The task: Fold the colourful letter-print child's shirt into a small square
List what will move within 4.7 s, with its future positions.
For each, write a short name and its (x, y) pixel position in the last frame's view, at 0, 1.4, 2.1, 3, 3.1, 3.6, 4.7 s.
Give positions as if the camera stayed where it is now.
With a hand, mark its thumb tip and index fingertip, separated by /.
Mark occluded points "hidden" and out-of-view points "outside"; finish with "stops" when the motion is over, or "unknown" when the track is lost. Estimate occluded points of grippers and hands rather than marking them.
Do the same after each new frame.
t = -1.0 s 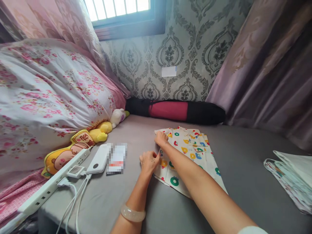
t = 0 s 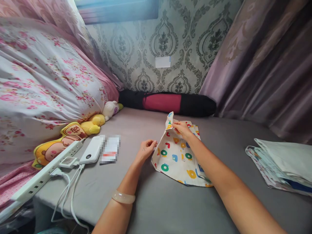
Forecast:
left hand: (157, 141)/(158, 146) (173, 159)/(172, 147) (167, 149)/(168, 144) (156, 144)/(158, 142) stops
right hand: (171, 124)/(172, 126) (164, 128)/(166, 124) (169, 122)/(169, 120) (182, 125)/(182, 126) (180, 125)/(180, 125) (167, 133)/(168, 128) (166, 127)/(169, 123)

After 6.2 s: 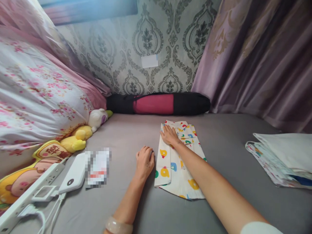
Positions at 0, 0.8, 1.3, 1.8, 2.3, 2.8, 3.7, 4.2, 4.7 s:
left hand: (152, 154)/(154, 151) (171, 167)/(170, 156) (171, 169)/(170, 156) (171, 169)/(170, 157) (170, 169)/(169, 156) (170, 169)/(170, 157) (172, 175)/(171, 162) (172, 176)/(173, 166) (184, 197)/(177, 183)
right hand: (161, 132)/(164, 127) (173, 132)/(173, 128) (172, 132)/(173, 128) (170, 133)/(170, 128) (163, 133)/(164, 127) (170, 130)/(170, 126) (179, 148)/(177, 138) (180, 158)/(177, 147) (180, 171)/(177, 157)

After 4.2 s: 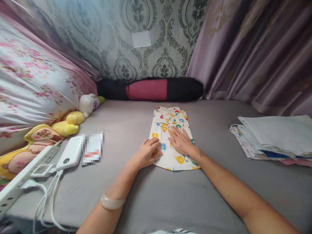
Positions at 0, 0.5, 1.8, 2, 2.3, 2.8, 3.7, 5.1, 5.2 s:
colourful letter-print child's shirt: (172, 136) (172, 136) (172, 132) (172, 132) (173, 130) (174, 130) (173, 129) stops
left hand: (161, 153)/(163, 145) (170, 168)/(166, 159) (162, 160)/(165, 152) (153, 156)/(158, 153) (154, 144)/(155, 142) (152, 140)/(152, 138) (164, 146)/(167, 137) (169, 145)/(165, 134) (169, 144)/(165, 134)
right hand: (170, 138)/(169, 130) (169, 149)/(167, 138) (191, 151)/(187, 154) (194, 148)/(195, 153) (195, 144)/(200, 149) (194, 143)/(195, 144) (182, 147)/(179, 141) (173, 147)/(169, 138) (173, 147)/(169, 138)

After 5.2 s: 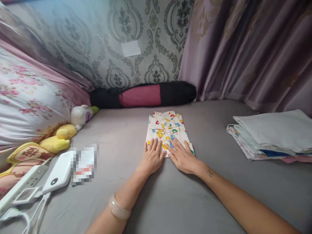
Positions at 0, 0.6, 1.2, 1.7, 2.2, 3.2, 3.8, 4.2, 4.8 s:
colourful letter-print child's shirt: (168, 133) (168, 133) (168, 133) (168, 133) (168, 133) (167, 133) (167, 132) (170, 140) (173, 144)
left hand: (165, 152)/(161, 141) (161, 150)/(158, 141) (155, 147)/(152, 139) (157, 149)/(152, 140) (169, 159)/(167, 147) (167, 153)/(167, 153) (145, 151)/(154, 144) (146, 161)/(156, 157) (152, 142)/(153, 140)
right hand: (169, 154)/(165, 144) (173, 152)/(170, 142) (180, 148)/(178, 137) (180, 148)/(179, 138) (174, 153)/(170, 141) (178, 153)/(170, 145) (193, 145)/(183, 144) unknown

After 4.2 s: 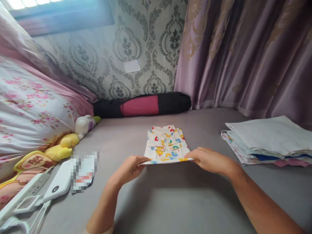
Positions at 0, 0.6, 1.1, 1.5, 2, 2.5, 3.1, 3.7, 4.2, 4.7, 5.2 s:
left hand: (143, 166)/(153, 163) (148, 148)/(150, 147) (149, 136)/(150, 141) (149, 137)/(151, 140) (149, 138)/(149, 140) (148, 138)/(148, 137) (164, 142)/(162, 136) (163, 141)/(160, 136) (158, 141)/(152, 136) (155, 139)/(151, 134) (158, 141)/(153, 136)

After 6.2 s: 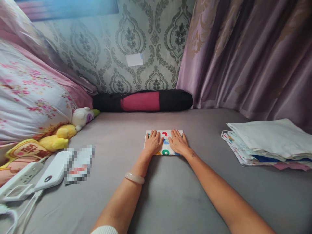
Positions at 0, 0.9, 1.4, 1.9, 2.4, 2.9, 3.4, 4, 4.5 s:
left hand: (163, 138)/(160, 133) (155, 134)/(156, 132) (143, 131)/(145, 130) (139, 131)/(142, 130) (138, 131)/(141, 130) (139, 132)/(141, 130) (138, 132)/(141, 131) (151, 137)/(155, 134) (156, 137)/(156, 133)
right hand: (169, 138)/(171, 132) (166, 139)/(167, 132) (161, 138)/(163, 132) (156, 141)/(159, 134) (151, 140)/(153, 133) (150, 141)/(153, 133) (143, 141)/(146, 134) (154, 138)/(155, 132) (162, 137)/(164, 131)

